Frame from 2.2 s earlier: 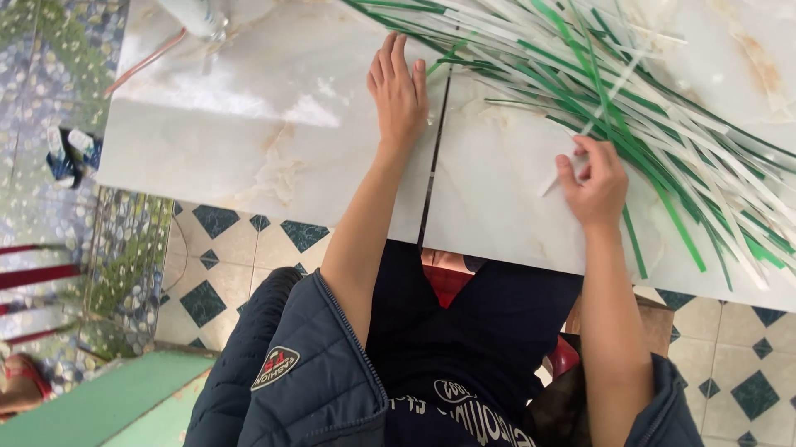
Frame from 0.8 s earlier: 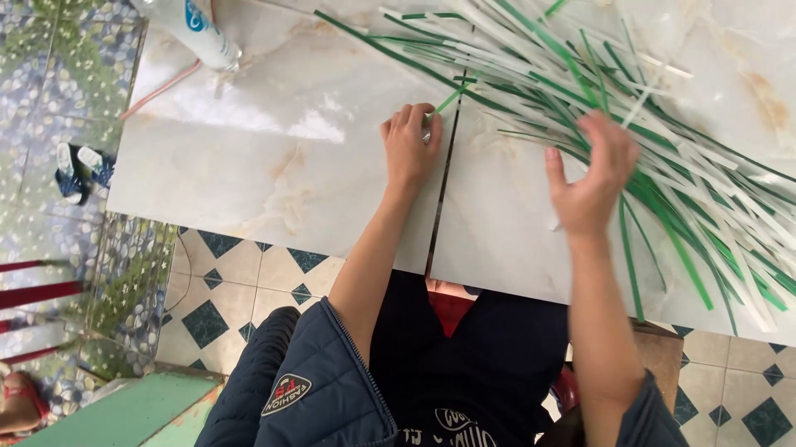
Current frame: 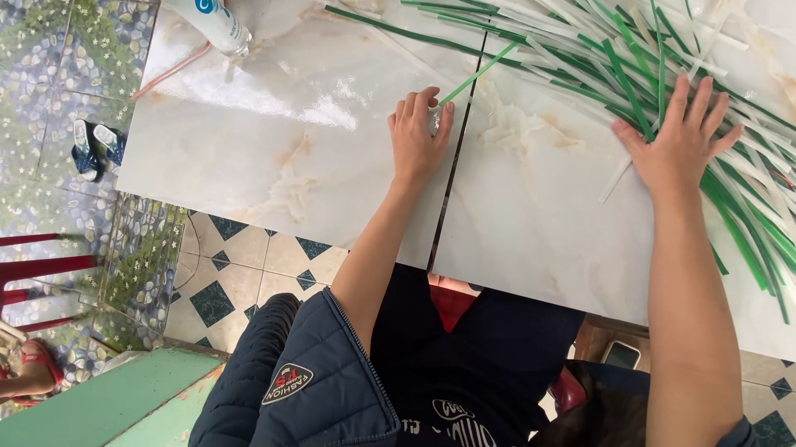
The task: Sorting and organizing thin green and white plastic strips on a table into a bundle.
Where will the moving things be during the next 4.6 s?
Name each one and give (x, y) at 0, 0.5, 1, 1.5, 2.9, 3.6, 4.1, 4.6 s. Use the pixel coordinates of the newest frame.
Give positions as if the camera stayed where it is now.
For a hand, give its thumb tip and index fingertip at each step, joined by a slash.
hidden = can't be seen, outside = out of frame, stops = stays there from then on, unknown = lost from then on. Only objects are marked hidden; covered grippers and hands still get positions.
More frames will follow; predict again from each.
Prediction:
pile of green and white plastic strips: (659, 99) (678, 95) (691, 103) (691, 107) (644, 139) stops
small bunch of green and white strips: hidden hidden hidden hidden (606, 54) (439, 121) (457, 128) (471, 126)
left hand: (449, 106)/(440, 95) (450, 105)/(440, 92) (449, 104)/(440, 94) (450, 105)/(441, 96) (449, 106)/(440, 97) (415, 133)/(427, 108) (369, 114)/(368, 102) (421, 337)/(426, 328)
right hand: (615, 119)/(685, 76) (603, 96)/(624, 79) (668, 103)/(699, 72) (639, 108)/(680, 82) (581, 40)/(600, 14) (443, 137)/(453, 98) (486, 167)/(495, 133) (655, 237)/(655, 218)

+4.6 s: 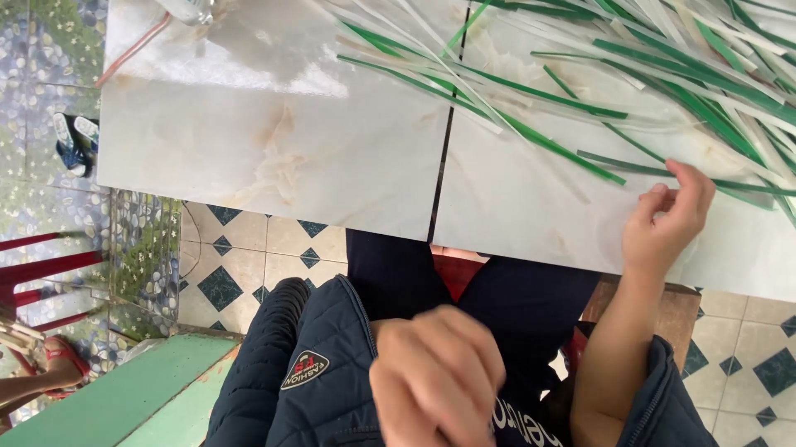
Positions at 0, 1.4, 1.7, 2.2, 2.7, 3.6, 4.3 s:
pile of green and white plastic strips: (696, 68) (696, 68) (696, 68) (696, 68) (696, 68) (696, 68) (665, 46)
long bright green plastic strip: (485, 109) (485, 109) (477, 103) (512, 101) (520, 129) (534, 178) (555, 175)
thin light green plastic strip: (469, 24) (469, 24) (469, 24) (469, 24) (439, 40) (444, 26) (444, 26)
small bunch of green and white strips: (454, 77) (451, 77) (446, 78) (445, 75) (483, 54) hidden hidden
left hand: (414, 318)/(421, 307) (435, 104)/(441, 87) (439, 103)/(446, 98) (438, 109)/(436, 89) (460, 84)/(466, 60) (419, 143)/(422, 139) (423, 144)/(423, 142)
right hand: (665, 186)/(665, 166) (554, 105)/(543, 99) (555, 134)/(561, 122) (655, 159)/(648, 150) unknown

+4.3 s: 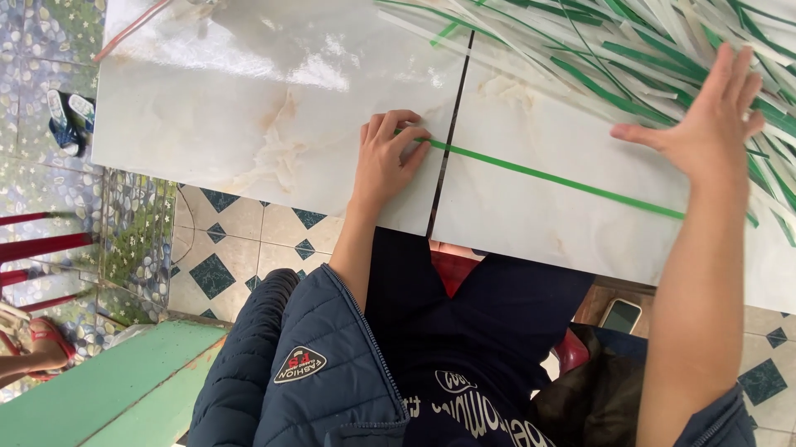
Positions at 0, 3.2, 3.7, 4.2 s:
pile of green and white plastic strips: (678, 56) hidden (634, 66) (635, 66)

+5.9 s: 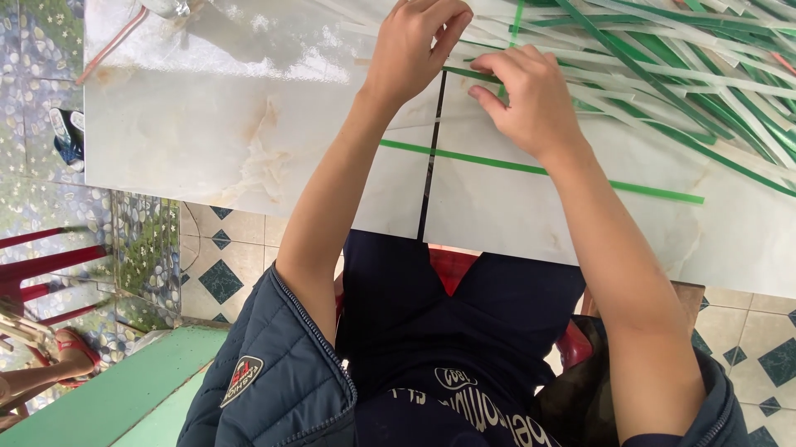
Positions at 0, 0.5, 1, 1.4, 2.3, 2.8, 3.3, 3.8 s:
dark green plastic strip: (591, 109) (587, 105) (580, 105) (547, 105) stops
left hand: (460, 14)/(460, 29) outside/(429, 46) (409, 35)/(459, 51) (420, 79)/(458, 102) (463, 148)/(492, 184) (467, 158)/(497, 191) (477, 171)/(507, 190) (483, 137)/(517, 157)
right hand: (476, 88)/(477, 74) (490, 78)/(486, 73) (496, 87)/(489, 90) (511, 133)/(506, 126) (469, 248)/(466, 237) (477, 245)/(481, 239) (476, 216)/(481, 226) (486, 194)/(487, 203)

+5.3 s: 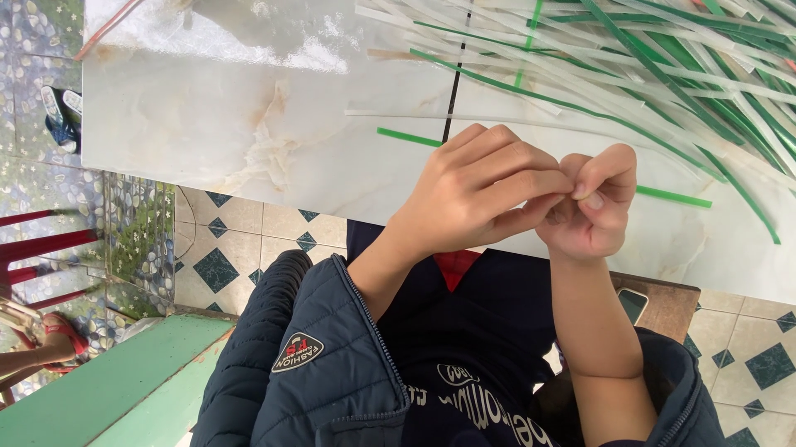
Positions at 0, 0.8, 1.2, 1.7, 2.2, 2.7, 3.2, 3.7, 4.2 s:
left hand: (556, 177)/(565, 184) (541, 176)/(559, 188) (547, 173)/(566, 182) (553, 172)/(572, 180) (496, 132)/(504, 145) (586, 216)/(595, 208) (589, 224)/(581, 229) (586, 228)/(582, 231) (577, 226)/(576, 228)
right hand: (585, 197)/(581, 197) (570, 200)/(569, 197) (575, 197)/(576, 194) (581, 196)/(584, 190) (618, 190)/(616, 194) (610, 217)/(614, 225) (603, 232)/(610, 237) stops

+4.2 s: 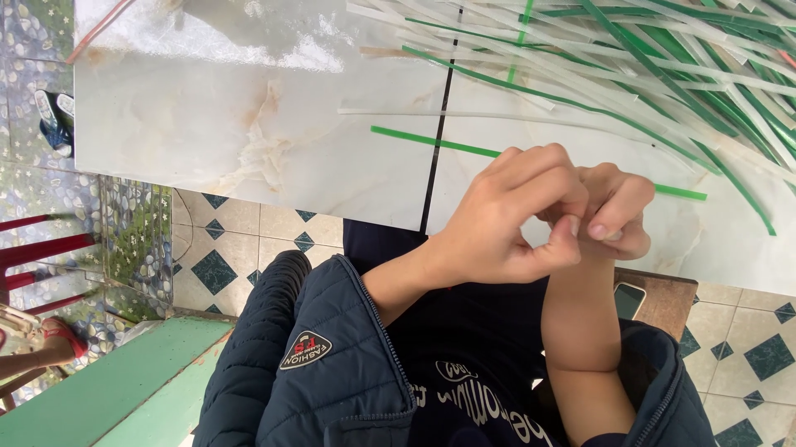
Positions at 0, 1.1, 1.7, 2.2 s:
pile of green and white plastic strips: (670, 70) (671, 63) (689, 55) (696, 54)
thin light green plastic strip: (521, 40) (521, 40) (523, 17) (488, 52)
dark green plastic strip: (570, 103) (570, 103) (572, 88) (578, 81)
left hand: (567, 218)/(566, 219) (600, 259)/(606, 234) (509, 71)/(495, 78) (464, 101)/(454, 106)
right hand: (599, 219)/(603, 227) (571, 38)/(591, 14) (542, 81)/(546, 65) (554, 67)/(552, 59)

